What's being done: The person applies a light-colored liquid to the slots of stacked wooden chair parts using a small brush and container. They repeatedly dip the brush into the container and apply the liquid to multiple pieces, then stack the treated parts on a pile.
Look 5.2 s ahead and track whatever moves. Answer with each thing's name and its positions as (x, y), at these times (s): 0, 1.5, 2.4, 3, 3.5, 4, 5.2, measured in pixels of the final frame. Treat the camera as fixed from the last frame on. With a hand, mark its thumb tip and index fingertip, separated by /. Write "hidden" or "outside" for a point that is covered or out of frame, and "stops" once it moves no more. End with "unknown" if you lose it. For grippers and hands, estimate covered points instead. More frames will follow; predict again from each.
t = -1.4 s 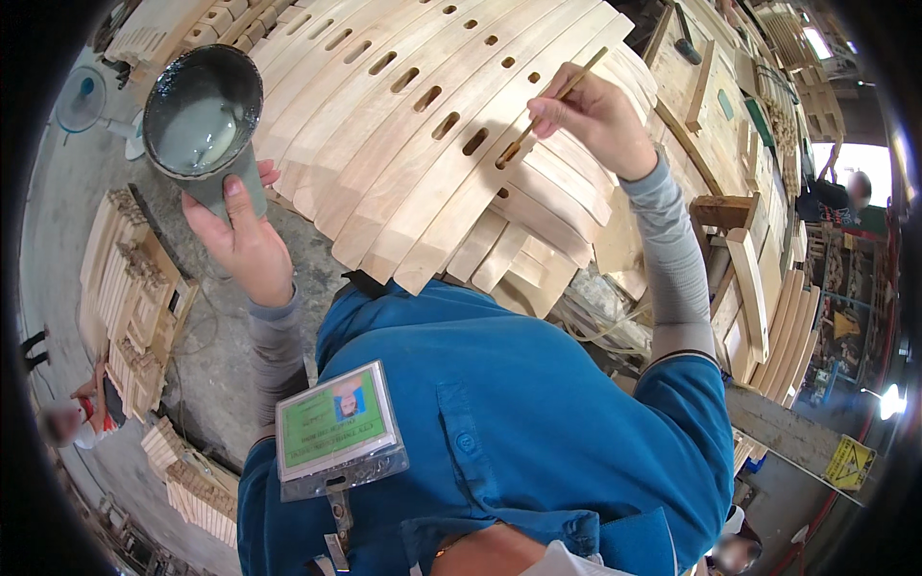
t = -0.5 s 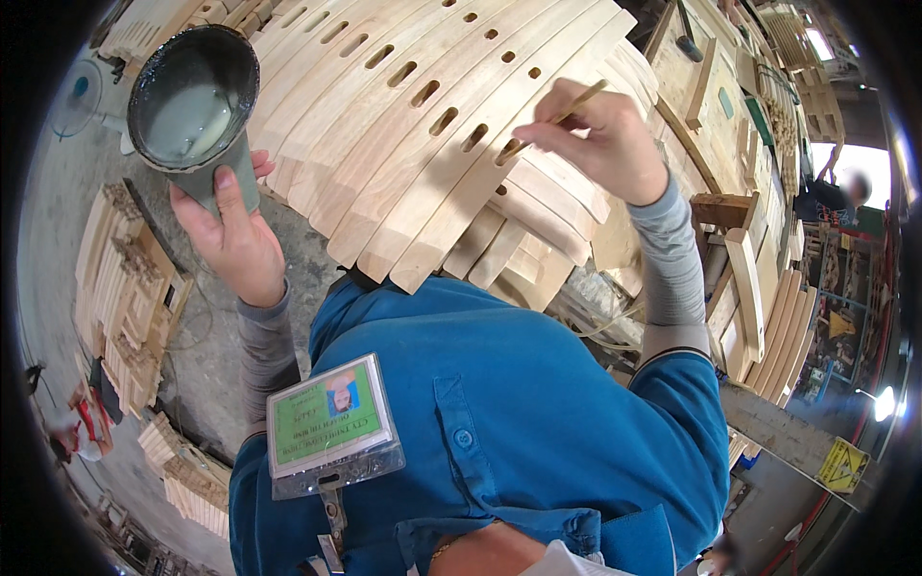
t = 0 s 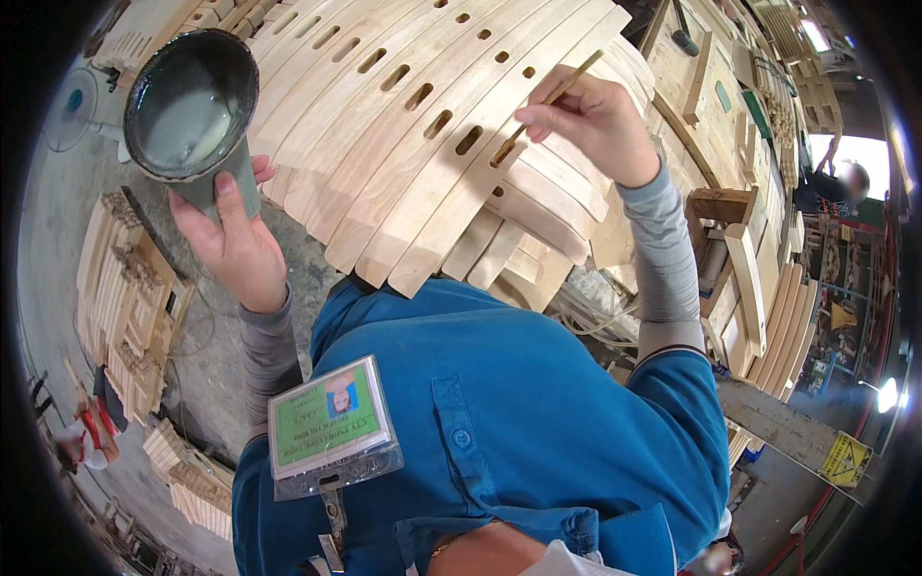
thin small brush: (547, 104) (624, 271) (628, 174) outside outside outside (139, 451)
row of six slotted wooden slats: (457, 79) (457, 79) (457, 79) (441, 104) (439, 102) (495, 117) hidden
left hand: (224, 175)/(192, 153) (215, 230)/(214, 204) (250, 202)/(255, 182) (295, 231)/(272, 226) (298, 231)/(289, 226) (281, 327)/(277, 304) (259, 545)/(254, 538)
right hand: (526, 117)/(540, 115) (567, 218)/(583, 218) (639, 139)/(643, 100) outside outside (551, 5)/outside (133, 452)/(141, 450)

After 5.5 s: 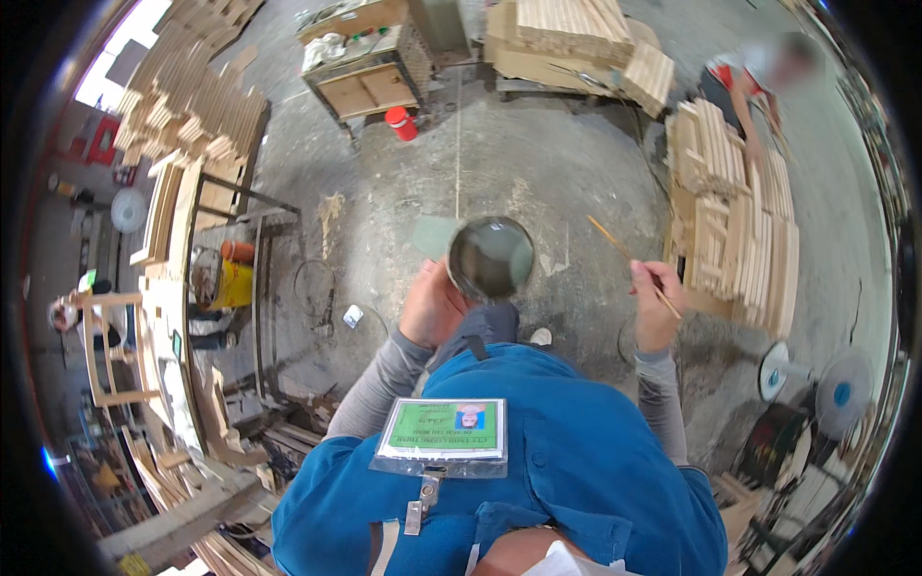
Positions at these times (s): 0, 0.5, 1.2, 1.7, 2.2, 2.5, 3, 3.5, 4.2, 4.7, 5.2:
thin small brush: (635, 268) (361, 143) (282, 94) (281, 61) (244, 28) (235, 14) (225, 22) (227, 9) outside outside outside
flat wooden stirring stick: hidden hidden outside (362, 0) outside outside outside outside outside outside outside
left hand: (445, 252)/(468, 239) (371, 135)/(393, 128) (288, 84)/(294, 81) (281, 59)/(287, 60) (261, 17)/(265, 17) (256, 4)/(261, 5) (242, 3)/(240, 4) outside outside outside outside
right hand: (642, 269)/(636, 262) (405, 127)/(398, 117) (366, 1)/(367, 2) (365, 7)/(367, 7) outside outside outside outside outside outside outside

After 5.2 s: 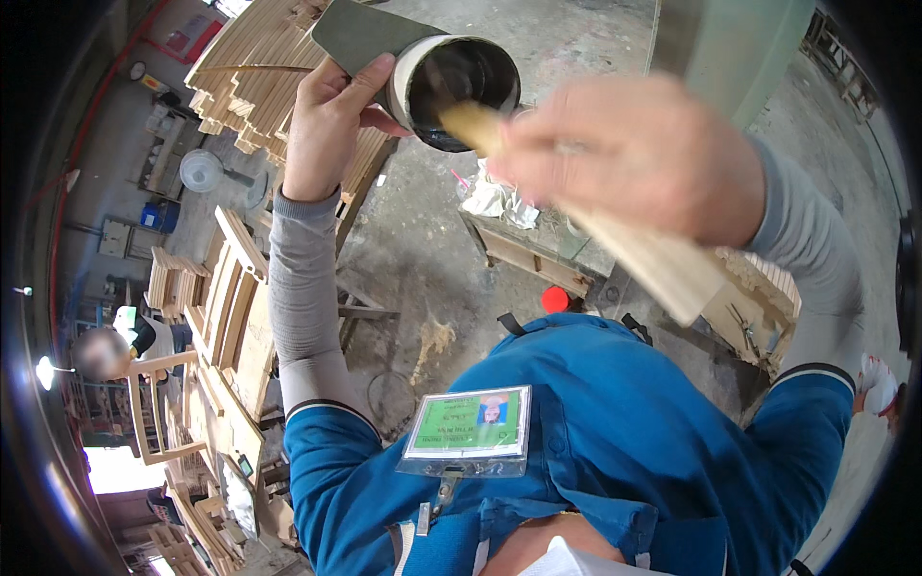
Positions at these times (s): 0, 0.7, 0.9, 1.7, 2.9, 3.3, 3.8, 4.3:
thin small brush: (281, 68) (272, 55) (258, 71) (243, 96) (268, 162) (271, 196) (258, 120) (327, 194)
flat wooden stirring stick: (569, 194) (621, 143) (642, 132) (615, 146) (608, 114) (469, 203) (555, 133) (593, 108)
left hand: (383, 61)/(400, 53) (385, 39)/(399, 35) (370, 44)/(383, 36) (349, 45)/(357, 36) (325, 104)/(318, 77) (320, 127)/(314, 106) (364, 88)/(372, 86) (411, 124)/(407, 116)
right hand: (558, 189)/(526, 157) (606, 143)/(569, 112) (602, 143)/(582, 109) (571, 136)/(548, 103) (574, 152)/(564, 99) (508, 245)/(476, 211) (591, 150)/(554, 129) (592, 144)/(576, 118)

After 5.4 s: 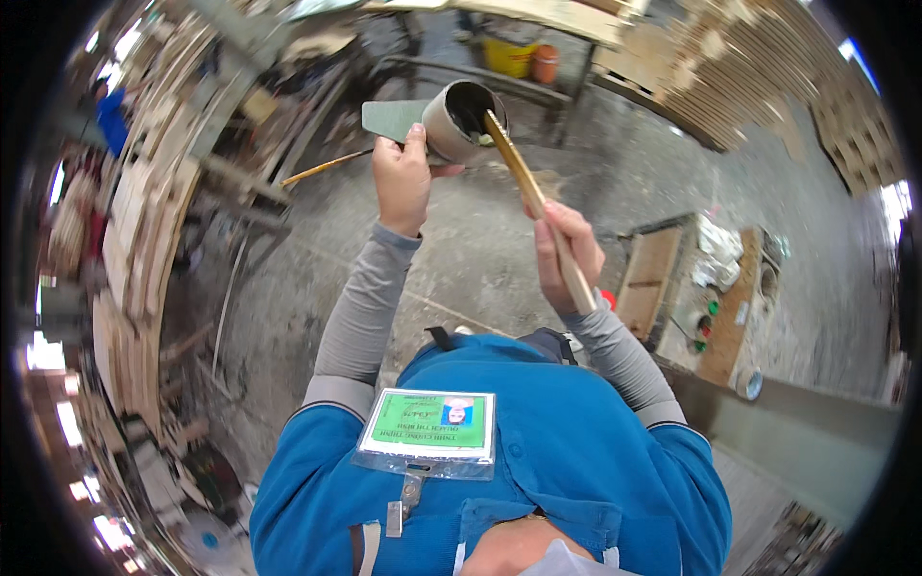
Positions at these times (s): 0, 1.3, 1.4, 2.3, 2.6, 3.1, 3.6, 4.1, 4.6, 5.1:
thin small brush: (343, 160) hidden hidden hidden hidden hidden hidden hidden (96, 343) (96, 359)
flat wooden stirring stick: (539, 209) (134, 245) (128, 244) (107, 219) (108, 203) (117, 187) (112, 199) (91, 249) (100, 299) (96, 340)
left hand: (417, 124)/(423, 117) (125, 361)/(128, 360) (125, 372)/(128, 368) (99, 340)/(100, 333) (96, 327)/(97, 320) (97, 309)/(97, 302) (98, 323)/(100, 319) (96, 337)/(97, 332) (99, 334)/(100, 335) (100, 343)/(103, 337)
right hand: (542, 224)/(550, 207) (135, 244)/(133, 245) (129, 239)/(128, 239) (111, 206)/(110, 210) (112, 190)/(112, 194) (120, 176)/(122, 175) (117, 182)/(116, 188) (92, 237)/(92, 242) (98, 305)/(97, 308) (103, 338)/(96, 346)

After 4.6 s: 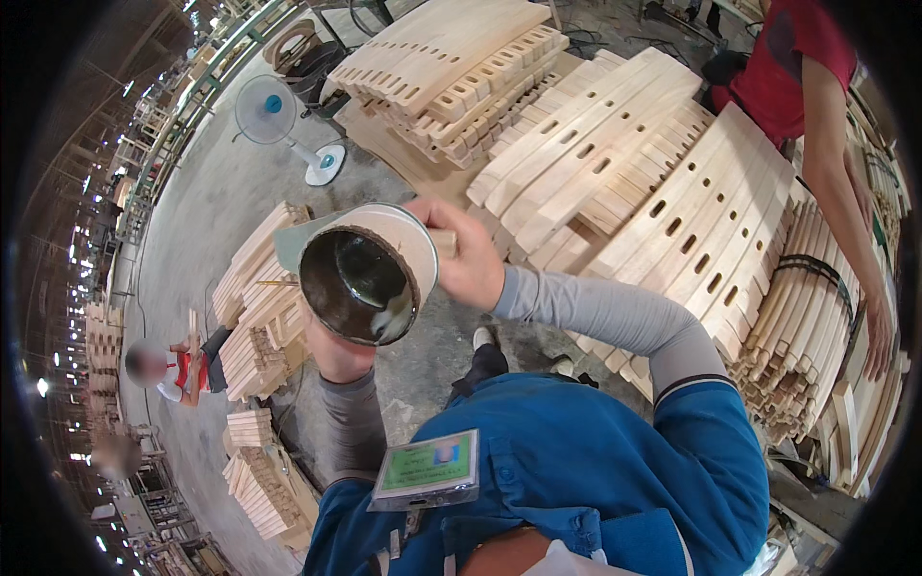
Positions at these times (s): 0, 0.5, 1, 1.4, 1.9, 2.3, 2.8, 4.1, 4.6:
thin small brush: (288, 282) (303, 179) (476, 74) (426, 128) (485, 69) hidden hidden hidden hidden
flat wooden stirring stick: (429, 240) (353, 161) (383, 132) (411, 108) (453, 76) (449, 74) hidden (719, 570) outside
bunch of three slotted wooden slats: (461, 50) (461, 50) (461, 50) (461, 50) (461, 50) (461, 50) (470, 53) (491, 80) (488, 62)
single slotted wooden slat: hidden hidden hidden hidden hidden hidden (494, 61) (523, 83) hidden
left hand: (317, 288)/(331, 251) (333, 210)/(359, 200) (362, 168)/(391, 166) (322, 141)/(363, 121) (320, 135)/(344, 124) (403, 88)/(430, 91) (506, 66)/(474, 46) (544, 64)/(521, 27) (526, 30)/(523, 17)
right hand: (404, 254)/(401, 226) (361, 189)/(333, 171) (455, 48)/(447, 33) (389, 178)/(383, 134) (448, 78)/(450, 68) (409, 61)/(430, 74) (865, 205)/(872, 176) outside outside

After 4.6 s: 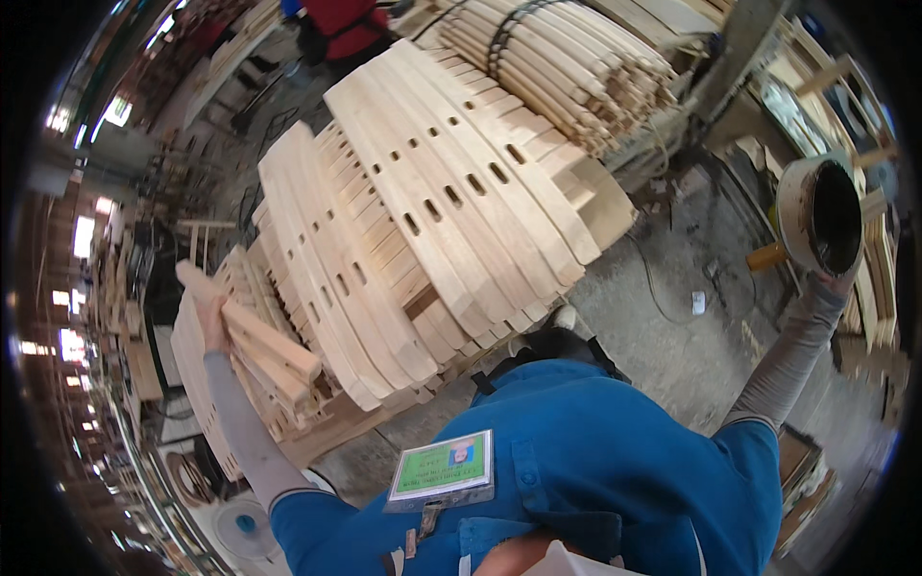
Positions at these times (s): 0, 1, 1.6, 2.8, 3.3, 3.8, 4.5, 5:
flat wooden stirring stick: (800, 242) (805, 190) (792, 174) (814, 163) (843, 196) (830, 174) (748, 139) (743, 169)
bunch of three slotted wooden slats: (245, 334) (301, 217) (313, 208) (379, 52) outside outside outside outside
single slotted wooden slat: hidden hidden (292, 287) (292, 287) (292, 287) (292, 287) (292, 287) (315, 289)
left hand: (220, 290)/(208, 283) (260, 196)/(226, 223) (273, 251)/(254, 214) (366, 114)/(323, 41) outside (604, 7)/outside (281, 338)/(260, 339) (341, 365)/(316, 351)
right hand: (845, 227)/(845, 193) (832, 151)/(829, 132) (815, 140)/(811, 121) (822, 144)/(819, 124) (856, 177)/(848, 173) (842, 152)/(835, 151) (764, 81)/(749, 60) (767, 92)/(748, 64)

